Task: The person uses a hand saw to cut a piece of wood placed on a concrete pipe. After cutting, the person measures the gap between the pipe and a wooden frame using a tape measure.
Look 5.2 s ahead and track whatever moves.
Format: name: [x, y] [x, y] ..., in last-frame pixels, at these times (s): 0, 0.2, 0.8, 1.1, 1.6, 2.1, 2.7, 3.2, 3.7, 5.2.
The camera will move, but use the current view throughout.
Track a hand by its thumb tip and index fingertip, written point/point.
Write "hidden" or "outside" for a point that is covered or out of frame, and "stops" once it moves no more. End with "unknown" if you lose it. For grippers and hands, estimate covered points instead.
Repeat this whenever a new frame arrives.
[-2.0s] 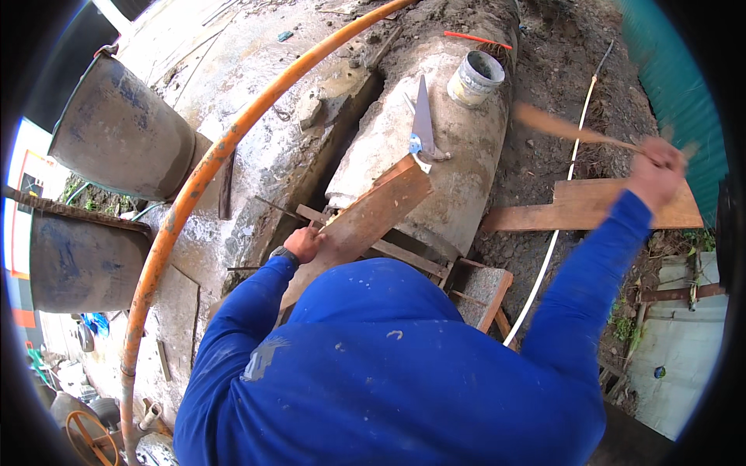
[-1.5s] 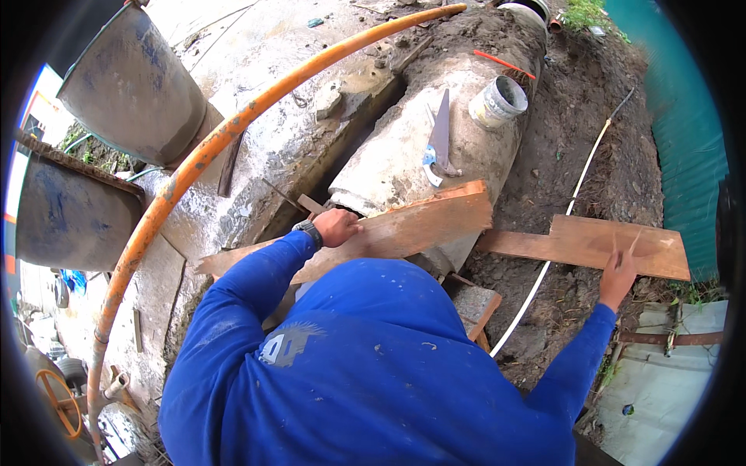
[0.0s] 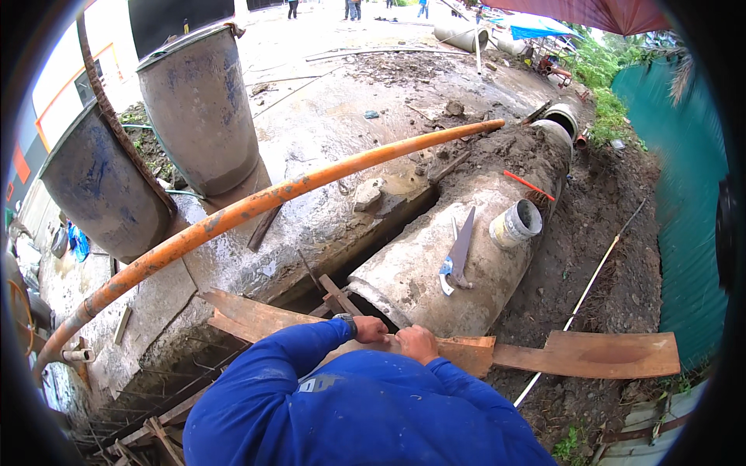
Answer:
long plywood board with a jagged end: [344, 334] [344, 332] [338, 337] [334, 338] [333, 340] [316, 331] [335, 286] [333, 271] [314, 267] [372, 173]
left hand: [387, 341]/[378, 337] [386, 339]/[378, 335] [302, 359]/[298, 368] [293, 354]/[299, 360] [290, 351]/[294, 354] [287, 334]/[290, 334] [320, 291]/[324, 297] [330, 287]/[332, 293] [321, 289]/[322, 290] [346, 201]/[343, 202]
right hand: [397, 338]/[401, 339] [396, 336]/[400, 336] [396, 334]/[400, 334] [395, 339]/[401, 339] [403, 340]/[404, 338] [407, 342]/[413, 342] [431, 322]/[433, 320] [426, 339]/[430, 334] [407, 350]/[413, 349] [410, 373]/[414, 372]

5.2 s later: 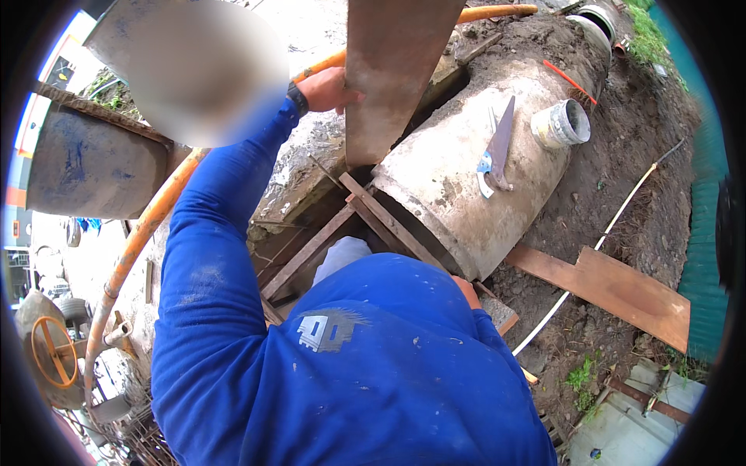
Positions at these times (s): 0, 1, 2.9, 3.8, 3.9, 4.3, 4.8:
long plywood board with a jagged end: [394, 58] [483, 128] [416, 121] [425, 120] [424, 127] [403, 118] [331, 159]
left hand: [362, 96]/[359, 96] [424, 110]/[429, 106] [373, 132]/[371, 121] [389, 123]/[391, 110] [385, 127]/[387, 115] [377, 118]/[376, 106] [334, 136]/[335, 138]
right hand: [445, 287]/[448, 285] [417, 146]/[419, 154] [400, 144]/[401, 151] [408, 151]/[406, 162] [406, 158]/[406, 161] [395, 138]/[397, 145] [404, 166]/[410, 160]

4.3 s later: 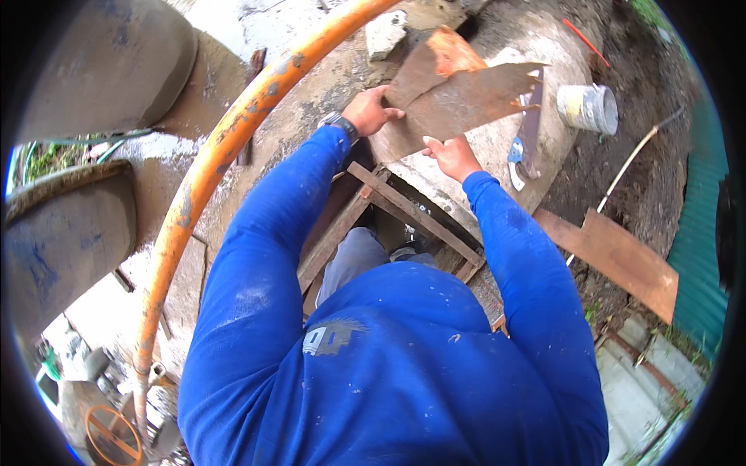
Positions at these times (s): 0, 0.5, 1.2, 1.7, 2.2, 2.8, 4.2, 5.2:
long plywood board with a jagged end: [434, 111] [345, 170] [366, 176] [410, 166] [382, 173] [370, 176] [368, 175] [381, 166]
left hand: [401, 114]/[393, 92] [343, 137]/[344, 140] [361, 131]/[358, 141] [401, 134]/[387, 145] [381, 144]/[373, 142] [371, 147]/[366, 140] [366, 133]/[364, 141] [377, 140]/[372, 141]
right hand: [426, 140]/[426, 143] [435, 166]/[438, 155] [464, 152]/[466, 145] stops

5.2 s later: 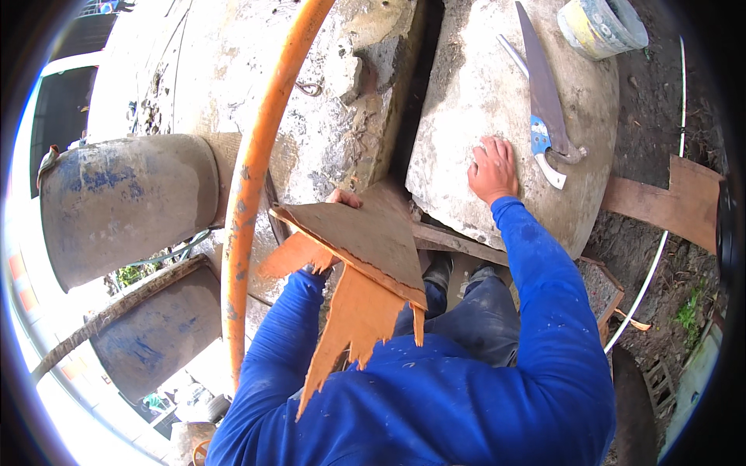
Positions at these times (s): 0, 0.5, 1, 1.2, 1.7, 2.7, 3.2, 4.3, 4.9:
long plywood board with a jagged end: [367, 233] [434, 174] [461, 127] [482, 119] [495, 127] [585, 126] [616, 141] [504, 175] [490, 173]
left hand: [351, 210]/[351, 208] [381, 210]/[370, 185] [310, 218]/[285, 192] [216, 265]/[204, 261] [232, 279]/[231, 280] [232, 276]/[232, 278] [232, 276]/[232, 277] [223, 269]/[223, 268] [251, 210]/[251, 208]
right hand: [476, 164]/[479, 154] [456, 204]/[456, 186] [428, 196]/[432, 176] [465, 174]/[471, 159] [461, 184]/[467, 177] [691, 219]/[677, 195] unknown

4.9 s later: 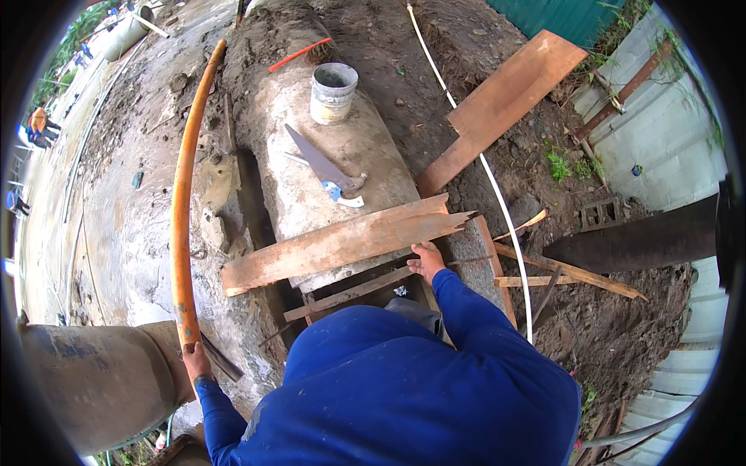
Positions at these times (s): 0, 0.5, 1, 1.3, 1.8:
left hand: [197, 343]/[197, 343] [223, 330]/[223, 329] [257, 345]/[258, 345] [264, 345]/[265, 347] [265, 351]/[265, 352]
right hand: [414, 246]/[418, 244] [389, 270]/[393, 263] [392, 264]/[396, 257] [397, 265]/[398, 262] [397, 270]/[400, 267]

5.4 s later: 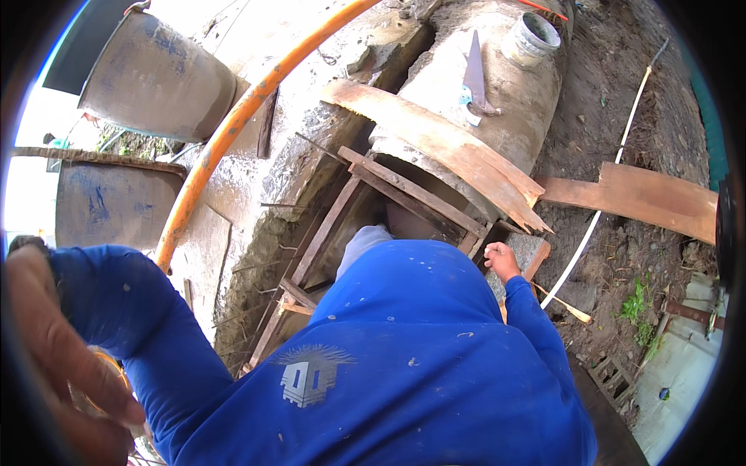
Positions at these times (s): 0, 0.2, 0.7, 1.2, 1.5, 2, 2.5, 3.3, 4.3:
left hand: outside [144, 362]/[171, 341] [209, 155]/[270, 110] [297, 113]/[325, 95] [331, 129]/[337, 127] [343, 192]/[345, 192] [314, 188]/[316, 188] [331, 174]/[333, 174] [315, 167]/[317, 167]
right hand: [487, 251]/[487, 249] [491, 260]/[491, 258] [464, 267]/[464, 271] [429, 274]/[425, 278] [428, 296]/[433, 298] [431, 277]/[436, 280] [409, 249]/[415, 250] [394, 223]/[400, 223] [378, 221]/[381, 221]

